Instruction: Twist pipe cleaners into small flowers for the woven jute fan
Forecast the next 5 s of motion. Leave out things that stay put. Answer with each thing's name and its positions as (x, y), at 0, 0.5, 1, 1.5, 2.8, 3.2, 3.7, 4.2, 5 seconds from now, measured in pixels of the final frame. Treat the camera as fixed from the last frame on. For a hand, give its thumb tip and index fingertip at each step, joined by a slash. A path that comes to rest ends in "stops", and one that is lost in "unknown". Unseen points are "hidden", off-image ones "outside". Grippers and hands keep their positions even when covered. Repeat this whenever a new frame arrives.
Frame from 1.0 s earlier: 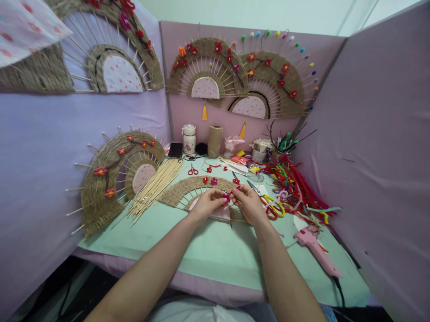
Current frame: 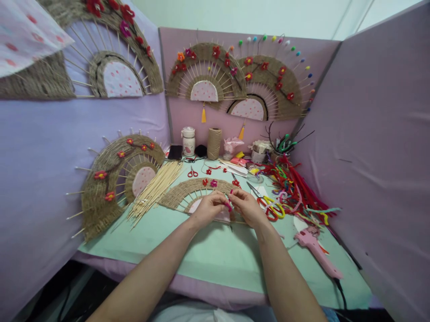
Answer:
magenta pipe cleaner flower: (228, 205) (220, 192) (219, 193) (220, 193) (219, 196) (219, 197) (221, 195) (219, 195) (222, 197)
left hand: (229, 207)/(231, 207) (222, 194)/(220, 192) (221, 194)/(218, 194) (221, 194)/(223, 190) (219, 197)/(222, 196) (219, 196)/(222, 194) (220, 196)/(221, 193) (218, 190)/(220, 193) (222, 198)/(224, 197)
right hand: (228, 195)/(232, 199) (224, 195)/(225, 197) (223, 196)/(224, 201) (225, 194)/(224, 198) (225, 194)/(222, 199) (224, 195)/(223, 200) (226, 192)/(223, 199) (224, 194)/(222, 199) (225, 198)/(227, 204)

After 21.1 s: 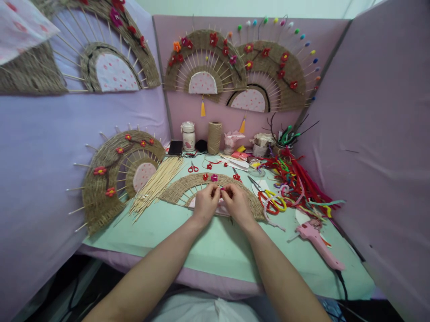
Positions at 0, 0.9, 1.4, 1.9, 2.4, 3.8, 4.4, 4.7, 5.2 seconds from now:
magenta pipe cleaner flower: (221, 189) (222, 189) (221, 187) (225, 176) (223, 186) (222, 181) (224, 180) (220, 179) (222, 184)
left hand: (220, 189)/(222, 192) (222, 189)/(220, 187) (222, 189)/(222, 188) (224, 181)/(225, 176) (222, 187)/(223, 185) (220, 184)/(222, 186) (223, 183)/(226, 185) (219, 181)/(223, 185) (220, 184)/(225, 185)
right hand: (223, 190)/(222, 193) (225, 189)/(224, 193) (227, 186)/(224, 192) (236, 177)/(233, 177) (226, 181)/(224, 181) (226, 184)/(222, 182) (228, 184)/(223, 183) (231, 181)/(227, 176) (228, 181)/(228, 190)

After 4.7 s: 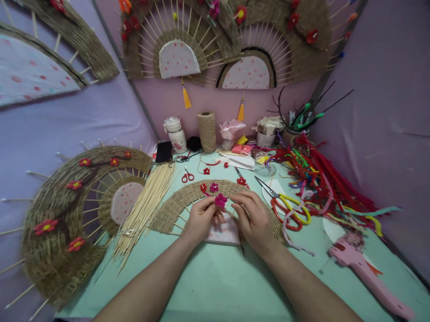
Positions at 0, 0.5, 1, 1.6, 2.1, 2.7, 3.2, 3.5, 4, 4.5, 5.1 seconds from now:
magenta pipe cleaner flower: (220, 201) (224, 206) (228, 208) (228, 208) (229, 214) (229, 214) (224, 206) (229, 212) (229, 215) (226, 210) (226, 212)
left hand: (219, 202)/(225, 205) (221, 206)/(228, 203) (224, 210)/(230, 212) (229, 207)/(229, 214) (229, 213)/(228, 223) (228, 212)/(228, 222) (226, 205)/(226, 211) (230, 212)/(228, 218) (225, 215)/(230, 223) (220, 215)/(226, 215) (223, 213)/(228, 218)
right hand: (236, 206)/(229, 199) (231, 202)/(233, 214) (232, 206)/(236, 217) (232, 203)/(229, 202) (232, 207)/(229, 211) (232, 208)/(231, 212) (240, 194)/(231, 193) (233, 202)/(230, 206) (233, 208)/(233, 212) (230, 211)/(229, 212) (231, 208)/(231, 208)

